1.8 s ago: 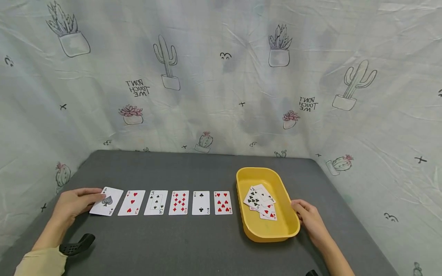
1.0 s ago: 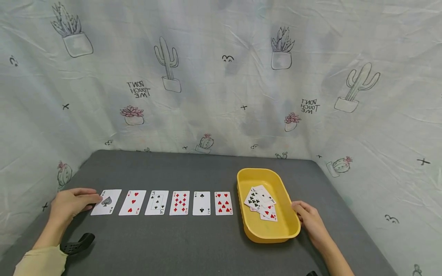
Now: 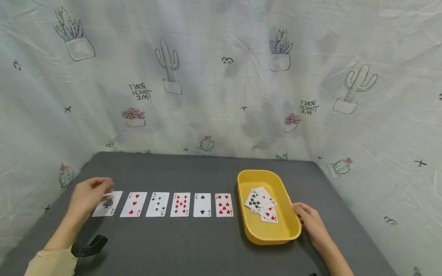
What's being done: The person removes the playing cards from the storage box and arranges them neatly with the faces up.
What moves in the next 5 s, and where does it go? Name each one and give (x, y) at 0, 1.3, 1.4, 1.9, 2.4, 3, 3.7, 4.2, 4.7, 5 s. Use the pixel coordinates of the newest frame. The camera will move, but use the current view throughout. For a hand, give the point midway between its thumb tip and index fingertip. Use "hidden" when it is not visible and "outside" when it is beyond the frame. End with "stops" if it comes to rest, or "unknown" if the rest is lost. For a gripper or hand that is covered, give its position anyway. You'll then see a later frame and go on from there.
ace of clubs card: (264, 197) (266, 199) (265, 199) (268, 199) (270, 199) (273, 205) (276, 204) (275, 194) (240, 200) (226, 224)
left hand: (109, 183) (256, 188) (256, 187) (258, 187) (260, 189) (267, 197) (269, 201) (266, 190) (231, 197) (217, 218)

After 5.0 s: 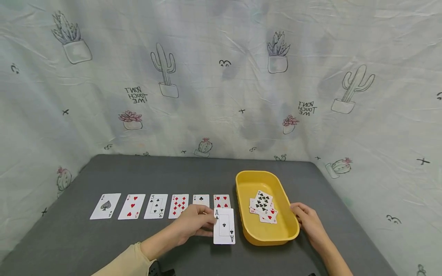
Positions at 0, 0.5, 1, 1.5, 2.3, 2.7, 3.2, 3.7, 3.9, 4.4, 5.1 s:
ace of clubs card: (224, 225) (223, 238) (223, 242) (222, 241) (223, 244) (225, 248) stops
left hand: (215, 220) (214, 233) (214, 235) (212, 235) (211, 235) (210, 228) (244, 202) (256, 191) (255, 190) (256, 191) (259, 193)

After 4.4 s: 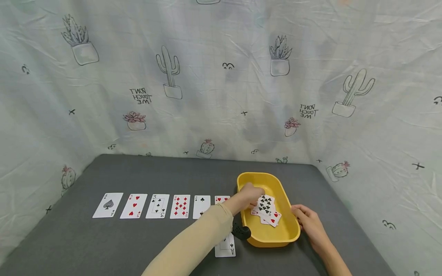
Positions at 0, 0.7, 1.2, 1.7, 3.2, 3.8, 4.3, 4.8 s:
ten of clubs card: (265, 205) (271, 206) (273, 208) (274, 210) (199, 232) (200, 239) stops
left hand: (257, 192) (260, 195) (260, 199) (268, 207) (191, 228) (191, 237) stops

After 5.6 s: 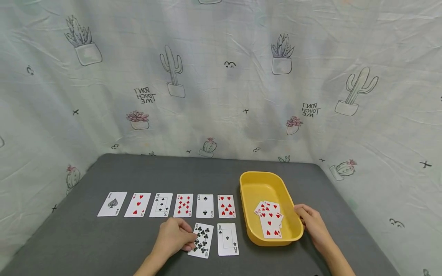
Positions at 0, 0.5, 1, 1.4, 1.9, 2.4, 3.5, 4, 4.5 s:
five of hearts card: (270, 224) (270, 224) (270, 224) (270, 224) (270, 224) (270, 224) (280, 226) stops
left hand: (191, 238) (189, 237) (190, 240) (189, 235) (225, 211) (263, 202) (267, 209) (269, 210) (272, 209)

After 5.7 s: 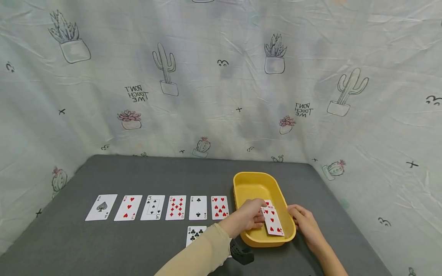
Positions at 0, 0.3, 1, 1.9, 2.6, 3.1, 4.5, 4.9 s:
five of hearts card: (273, 221) (274, 222) (274, 222) (214, 209) (169, 240) (167, 245) stops
left hand: (262, 208) (265, 214) (270, 219) (208, 204) (159, 236) (158, 241) (165, 229) (223, 207)

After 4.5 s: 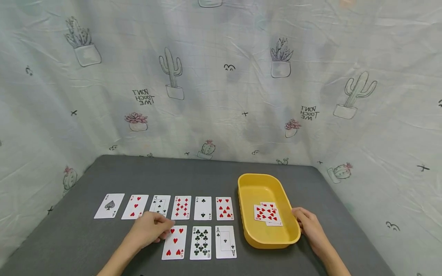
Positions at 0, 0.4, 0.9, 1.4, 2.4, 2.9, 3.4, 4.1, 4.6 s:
ten of hearts card: (266, 213) (266, 213) (266, 213) (266, 213) (272, 221) (279, 225) (231, 202) (144, 227) (147, 235)
left hand: (171, 228) (228, 207) (270, 196) (262, 201) (263, 209) (272, 219) (223, 199) (134, 229) (137, 235)

